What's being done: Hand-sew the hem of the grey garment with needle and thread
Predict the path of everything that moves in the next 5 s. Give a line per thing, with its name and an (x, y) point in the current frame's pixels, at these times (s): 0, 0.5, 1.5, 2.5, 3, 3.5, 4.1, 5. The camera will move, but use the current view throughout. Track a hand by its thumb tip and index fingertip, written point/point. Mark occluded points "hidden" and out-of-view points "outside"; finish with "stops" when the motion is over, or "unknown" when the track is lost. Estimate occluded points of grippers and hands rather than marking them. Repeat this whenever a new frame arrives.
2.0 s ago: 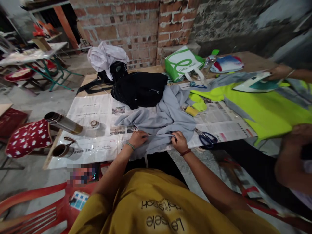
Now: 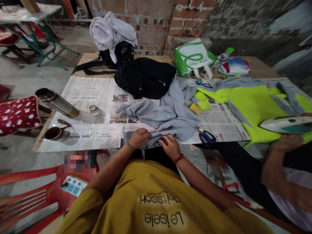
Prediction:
right hand: (160, 139)/(160, 137) (161, 138)/(160, 140) (162, 145)/(158, 140) (152, 135)/(151, 137) (151, 134)/(150, 136) (150, 133)/(148, 134) (150, 131)/(148, 134) (148, 128)/(148, 128)

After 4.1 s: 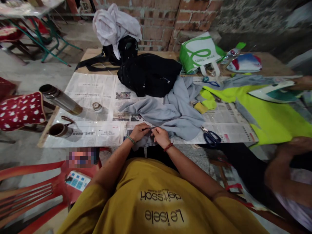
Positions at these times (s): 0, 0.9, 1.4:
right hand: (153, 129)/(151, 133) (151, 126)/(151, 127) (152, 122)/(154, 122)

